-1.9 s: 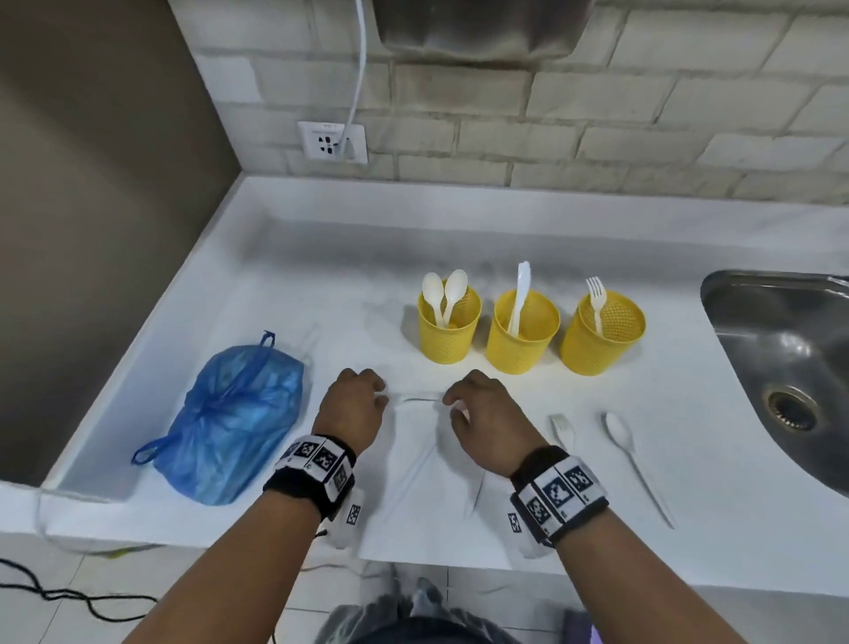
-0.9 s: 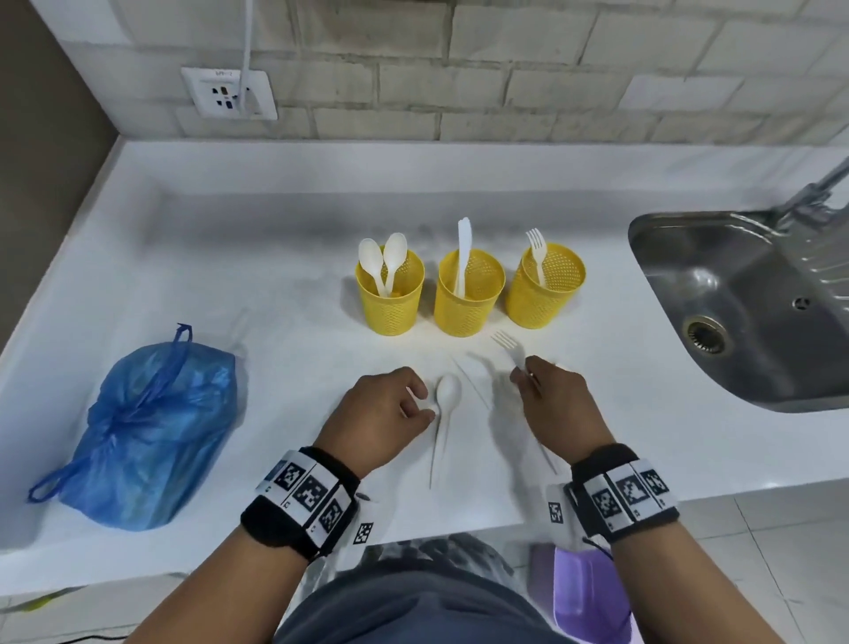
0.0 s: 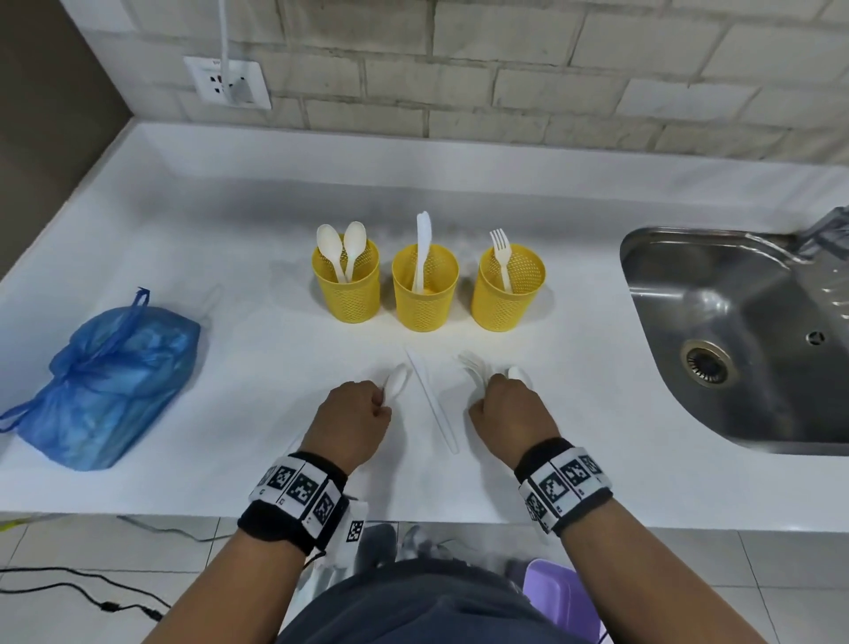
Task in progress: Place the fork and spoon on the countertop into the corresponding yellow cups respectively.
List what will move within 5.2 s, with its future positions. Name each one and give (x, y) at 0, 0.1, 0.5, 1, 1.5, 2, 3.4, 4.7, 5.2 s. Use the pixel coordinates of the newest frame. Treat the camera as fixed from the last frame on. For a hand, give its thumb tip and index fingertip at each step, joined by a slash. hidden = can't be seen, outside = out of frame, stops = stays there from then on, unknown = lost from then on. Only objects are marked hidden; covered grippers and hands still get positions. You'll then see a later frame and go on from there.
white plastic fork: (479, 373) (479, 373) (470, 356) (464, 355) (453, 384) (443, 386) (422, 370) hidden (359, 382)
white plastic fork: (475, 378) (475, 379) (458, 369) (449, 373) (436, 381) (437, 385) (424, 369) hidden (362, 381)
white plastic spoon: (391, 389) (389, 385) (401, 361) (412, 359) (397, 369) (402, 370) (424, 384) (428, 389) (439, 388)
white plastic spoon: (517, 377) (517, 377) (517, 377) (517, 377) hidden hidden hidden (430, 395) (444, 387)
left hand: (382, 405)/(377, 416) (381, 397)/(369, 416) (420, 371)/(396, 391) (447, 393)/(422, 384) (434, 390)/(408, 387) (432, 393)/(410, 390) (416, 391)/(416, 404) (412, 379)/(424, 410) (381, 387)/(376, 380)
right hand: (484, 392)/(494, 396) (480, 393)/(492, 396) (464, 375)/(467, 396) (459, 362)/(465, 385) (456, 371)/(453, 378) (451, 376)/(458, 378) (473, 373)/(472, 373) (431, 394)/(434, 403) (443, 384)/(436, 369)

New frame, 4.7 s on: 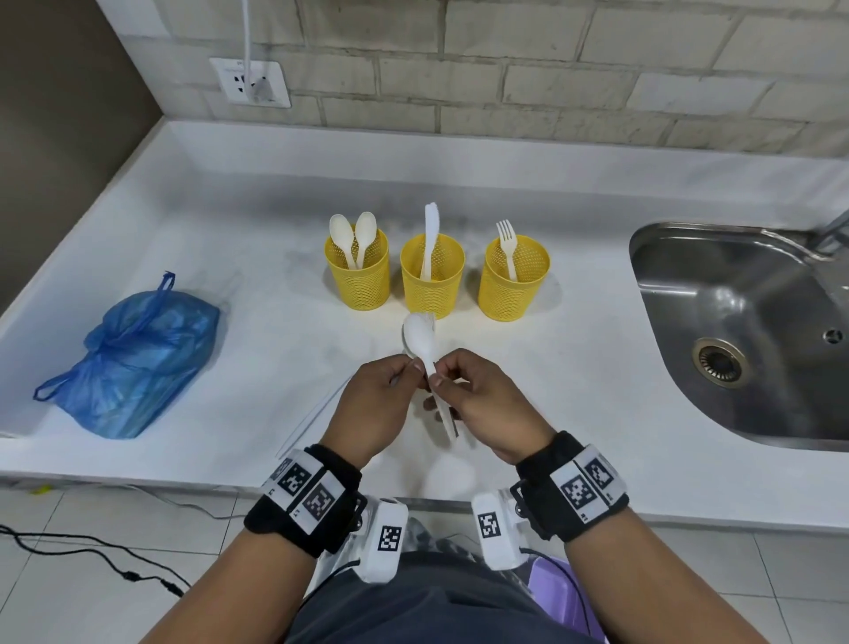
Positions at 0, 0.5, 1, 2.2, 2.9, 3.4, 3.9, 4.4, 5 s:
white plastic fork: hidden (365, 360) (316, 363) (299, 299) (278, 270) (261, 265) (307, 245) (357, 255) (369, 206)
white plastic fork: hidden (368, 360) (320, 363) (303, 300) (282, 270) (265, 265) (311, 245) (360, 258) (372, 206)
white plastic spoon: (426, 361) (441, 363) (451, 344) (398, 318) (366, 288) (373, 271) (452, 204) (463, 203) (446, 207)
white plastic spoon: (432, 374) (447, 369) (455, 344) (399, 318) (367, 287) (375, 271) (456, 204) (467, 202) (449, 206)
white plastic knife: (312, 418) hidden hidden (336, 332) (315, 301) (302, 291) (389, 241) (436, 241) (427, 236)
white plastic knife: (441, 395) (441, 395) (441, 395) (365, 326) (319, 294) (313, 282) (400, 236) (443, 238) (432, 236)
left hand: (415, 360)/(426, 389) (385, 366)/(381, 359) (324, 398)/(305, 397) (331, 337)/(299, 328) (322, 319)/(294, 294) (312, 317)/(278, 292) (351, 282)/(333, 279) (347, 276)/(339, 277) (358, 224)/(353, 251)
right hand: (433, 375)/(436, 383) (446, 366)/(439, 351) (441, 358)/(457, 368) (382, 336)/(383, 353) (343, 307)/(340, 319) (341, 276)/(344, 285) (415, 220)/(417, 239) (446, 220)/(455, 232) (457, 223)/(434, 230)

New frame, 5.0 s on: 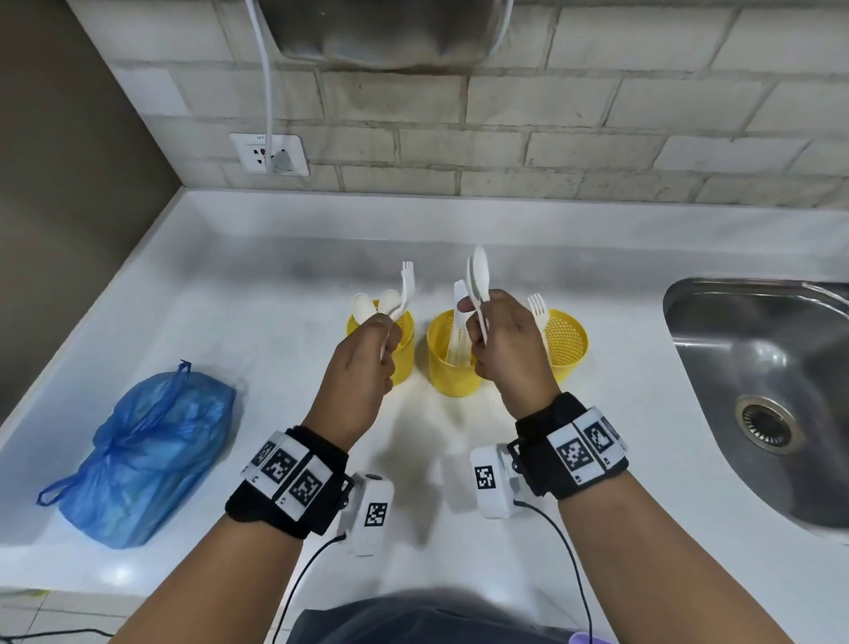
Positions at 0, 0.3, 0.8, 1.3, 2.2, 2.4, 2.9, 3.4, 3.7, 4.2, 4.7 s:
white plastic fork: (399, 303) (438, 290) (414, 296) (437, 280) (497, 320) (523, 296) (478, 304) (546, 306) (576, 285) (566, 313) (557, 338)
white plastic fork: (402, 303) (440, 290) (418, 296) (441, 280) (504, 326) (528, 296) (486, 305) (551, 306) (580, 287) hidden hidden
white plastic spoon: (478, 292) (422, 295) (429, 304) (416, 290) (427, 307) (427, 310) (437, 359) (369, 293) (361, 287) (363, 342) (363, 342)
white plastic spoon: (482, 292) (426, 298) (437, 321) (424, 290) (445, 307) (445, 311) (443, 356) (382, 293) (373, 285) hidden hidden
left hand: (387, 322)/(382, 351) (410, 315)/(429, 340) (410, 303)/(433, 329) (416, 306)/(424, 337) (436, 324)/(437, 321) (424, 322)/(422, 309) (452, 351)/(441, 353) (391, 295)/(379, 269) (382, 277)/(364, 261) (387, 296)/(373, 271) (388, 364)/(391, 345)
right hand: (490, 309)/(465, 316) (436, 318)/(431, 291) (420, 344)/(443, 329) (457, 309)/(457, 306) (512, 288)/(501, 295) (528, 281)/(527, 283) (450, 316)/(454, 323) (552, 277)/(524, 276) (591, 268)/(573, 254) (568, 314)/(554, 281) (554, 374)/(550, 356)

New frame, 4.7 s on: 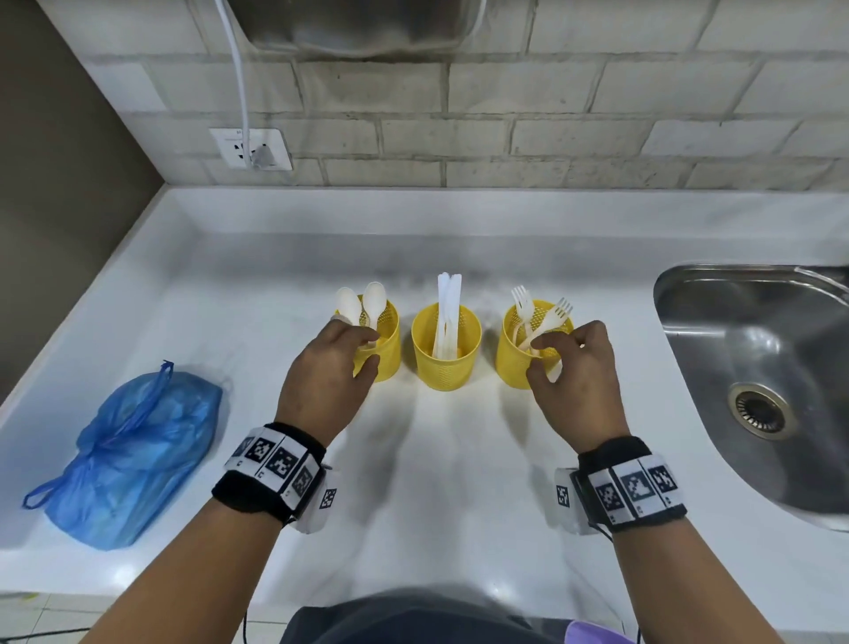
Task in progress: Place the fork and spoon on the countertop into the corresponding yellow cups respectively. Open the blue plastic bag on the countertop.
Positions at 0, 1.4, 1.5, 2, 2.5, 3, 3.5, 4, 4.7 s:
blue plastic bag: (134, 455) (134, 455) (134, 455) (110, 461) (109, 463) (245, 473) (392, 506) (470, 519) (470, 518)
left hand: (372, 360)/(375, 340) (215, 470)/(189, 468) (172, 486)/(146, 476) (85, 471)/(62, 443) (106, 442)/(114, 414) (225, 457)/(234, 430) (364, 504)/(365, 466) (450, 513)/(438, 473) (445, 474)/(446, 467)
right hand: (540, 365)/(536, 347) (417, 435)/(417, 408) (370, 450)/(371, 422) (161, 480)/(180, 430) (169, 458)/(178, 427) (302, 467)/(303, 444) (437, 501)/(434, 479) (504, 518)/(501, 494) (495, 489)/(494, 487)

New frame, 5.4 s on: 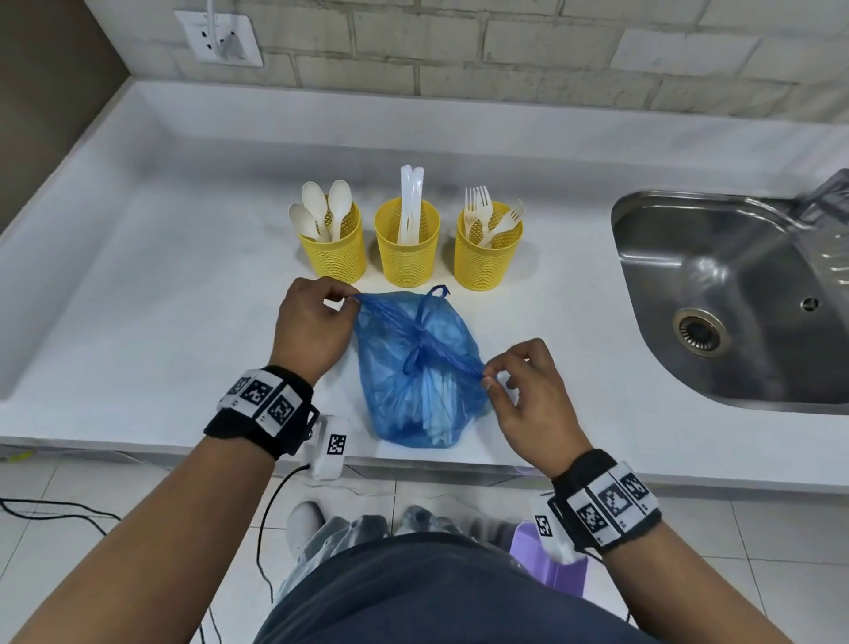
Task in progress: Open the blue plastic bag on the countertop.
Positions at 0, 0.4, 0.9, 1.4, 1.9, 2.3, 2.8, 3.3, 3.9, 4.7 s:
blue plastic bag: (418, 368) (417, 373) (417, 359) (432, 366) (472, 350) (448, 328) (442, 336) (452, 342) (452, 349) (452, 338)
left hand: (353, 299)/(358, 292) (402, 317)/(391, 311) (356, 195)/(362, 217) (376, 216)/(365, 227) (382, 287)/(358, 306) (374, 255)/(325, 250) (365, 267)/(356, 253) (397, 311)/(374, 313) (376, 306)/(388, 304) (391, 320)/(402, 309)
right hand: (490, 379)/(485, 377) (437, 365)/(442, 358) (471, 477)/(457, 470) (524, 348)/(522, 420) (554, 228)/(588, 275) (584, 278)/(577, 256) (467, 282)/(503, 258) (568, 284)/(544, 280) (537, 314)/(538, 307) (520, 327)/(516, 324)

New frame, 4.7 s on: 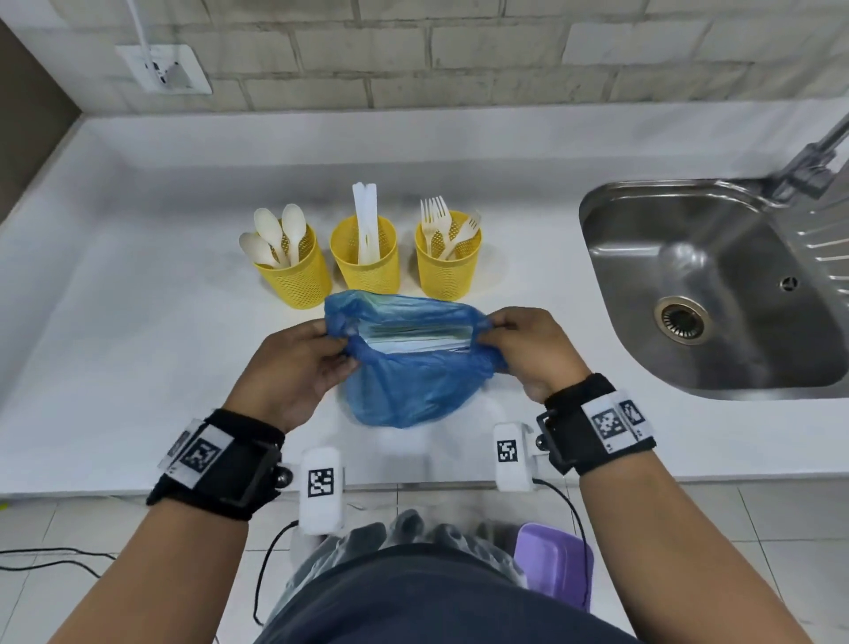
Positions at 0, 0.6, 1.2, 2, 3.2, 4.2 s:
left hand: (348, 344)/(359, 333) (340, 333)/(338, 362) (350, 352)/(339, 363) (345, 371)/(345, 380) (339, 313)/(350, 320) (338, 377)/(335, 383)
right hand: (484, 339)/(479, 337) (473, 336)/(478, 356) (462, 335)/(487, 344) (467, 346)/(492, 352) (481, 303)/(487, 325) (490, 364)/(499, 364)

